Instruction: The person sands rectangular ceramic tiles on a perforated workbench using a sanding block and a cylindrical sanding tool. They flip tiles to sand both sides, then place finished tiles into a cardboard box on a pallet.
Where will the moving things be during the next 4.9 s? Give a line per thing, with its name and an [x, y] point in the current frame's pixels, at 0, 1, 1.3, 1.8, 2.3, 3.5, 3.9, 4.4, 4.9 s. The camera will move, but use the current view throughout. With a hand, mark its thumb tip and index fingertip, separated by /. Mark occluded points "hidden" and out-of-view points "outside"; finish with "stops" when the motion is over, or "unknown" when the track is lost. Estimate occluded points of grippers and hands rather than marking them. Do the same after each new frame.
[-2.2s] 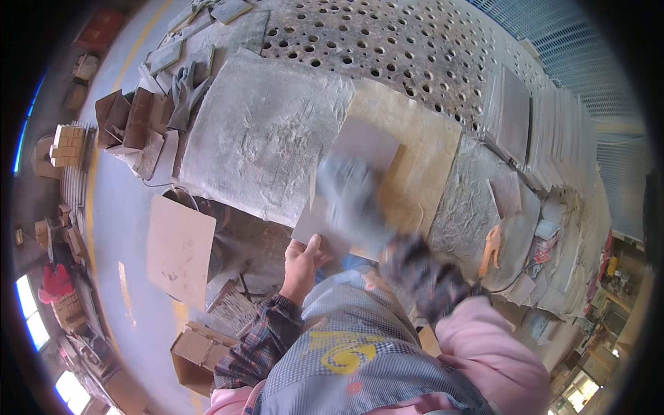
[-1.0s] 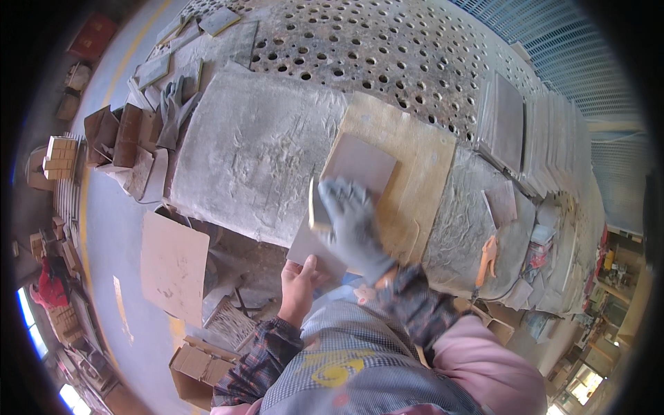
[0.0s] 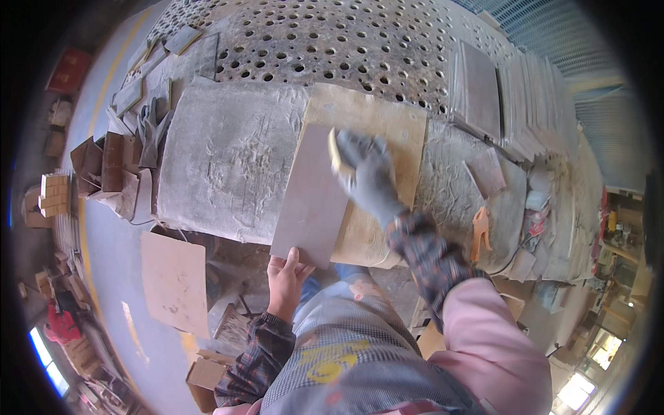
rectangular gray-brown tile: [315, 195] [315, 219] [318, 216] [320, 206] [336, 97] outside outside [236, 113] [340, 408]
sanding block: [348, 153] [351, 165] [348, 166] [354, 246] [501, 191] stops
orange air blow gun: [480, 228] [480, 228] [480, 228] [480, 228] [460, 216] [410, 268] [464, 262] [420, 236] hidden
left hand: [294, 248]/[296, 242] [311, 258]/[311, 259] [317, 256]/[316, 255] [318, 250]/[320, 247] [319, 168]/[321, 155] [273, 2]/[337, 4] [284, 71]/[321, 79] [288, 174]/[299, 165] outside/[320, 401]
right hand: [326, 200]/[331, 162] [341, 192]/[343, 160] [343, 199]/[345, 163] [354, 246]/[351, 216] [456, 226]/[480, 206] [428, 265]/[438, 218] [419, 288]/[438, 237] [428, 247]/[438, 219] [455, 307]/[450, 279]

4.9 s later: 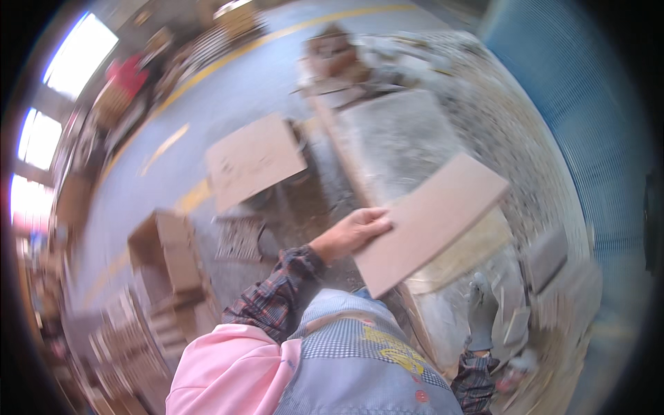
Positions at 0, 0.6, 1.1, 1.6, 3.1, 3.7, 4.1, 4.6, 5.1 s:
rectangular gray-brown tile: [433, 222] [286, 254] [228, 284] [168, 300] [143, 279] [148, 279] [146, 269] [146, 265] [151, 267]
left hand: [398, 223]/[409, 221] [283, 265]/[288, 251] [238, 312]/[243, 299] [187, 323]/[193, 315] [162, 291]/[168, 290] [167, 291]/[173, 290] [164, 282]/[170, 281] [164, 278]/[170, 277] [171, 280]/[176, 278]
right hand: [477, 287]/[480, 278] [350, 167]/[341, 179] [260, 209]/[264, 223] [181, 242]/[186, 249] [159, 239]/[164, 242] [172, 249]/[176, 252] [165, 238]/[170, 241] [162, 241]/[167, 244] [171, 244]/[177, 248]

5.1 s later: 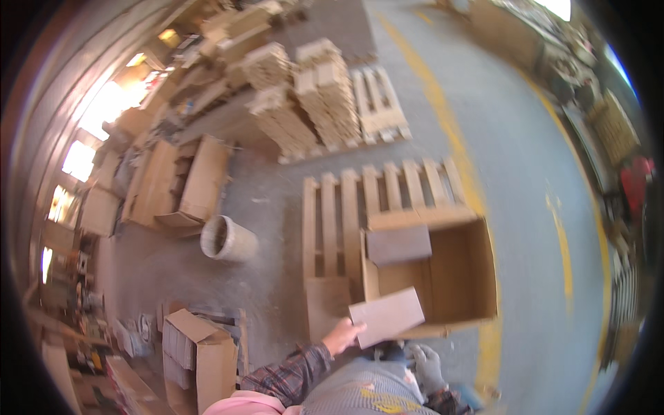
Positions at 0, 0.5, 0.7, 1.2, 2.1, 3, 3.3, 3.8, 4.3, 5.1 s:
rectangular gray-brown tile: [387, 316] [405, 295] [409, 284] [403, 279] [407, 276] [407, 276] [407, 276] [407, 276] hidden hidden
left hand: [365, 323]/[368, 322] [386, 305]/[385, 306] [389, 295]/[387, 297] [380, 284]/[375, 287] [404, 307]/[401, 306] [408, 379]/[416, 377] outside outside outside outside
right hand: [415, 346]/[408, 348] [402, 379]/[394, 385] [401, 382]/[394, 385] [405, 381]/[397, 383] [406, 379]/[398, 380] [405, 383]/[407, 385] [384, 381]/[389, 380] outside outside outside

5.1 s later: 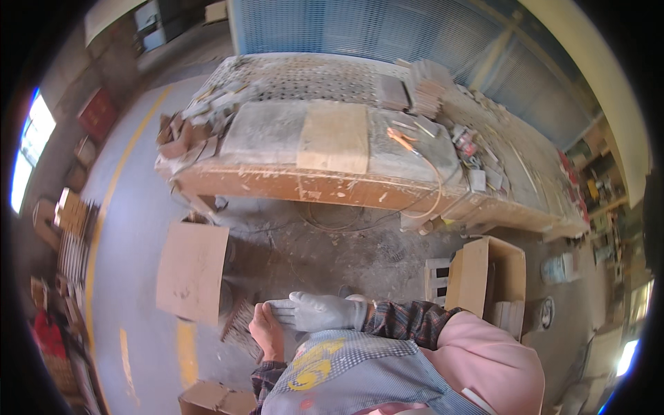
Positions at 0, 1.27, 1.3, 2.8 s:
left hand: [266, 303]/[269, 312] [366, 150]/[359, 153] [362, 147]/[355, 150] [382, 195]/[380, 192]
right hand: [294, 295]/[269, 307] [371, 164]/[366, 155] [370, 161]/[366, 153] [397, 189]/[397, 184]

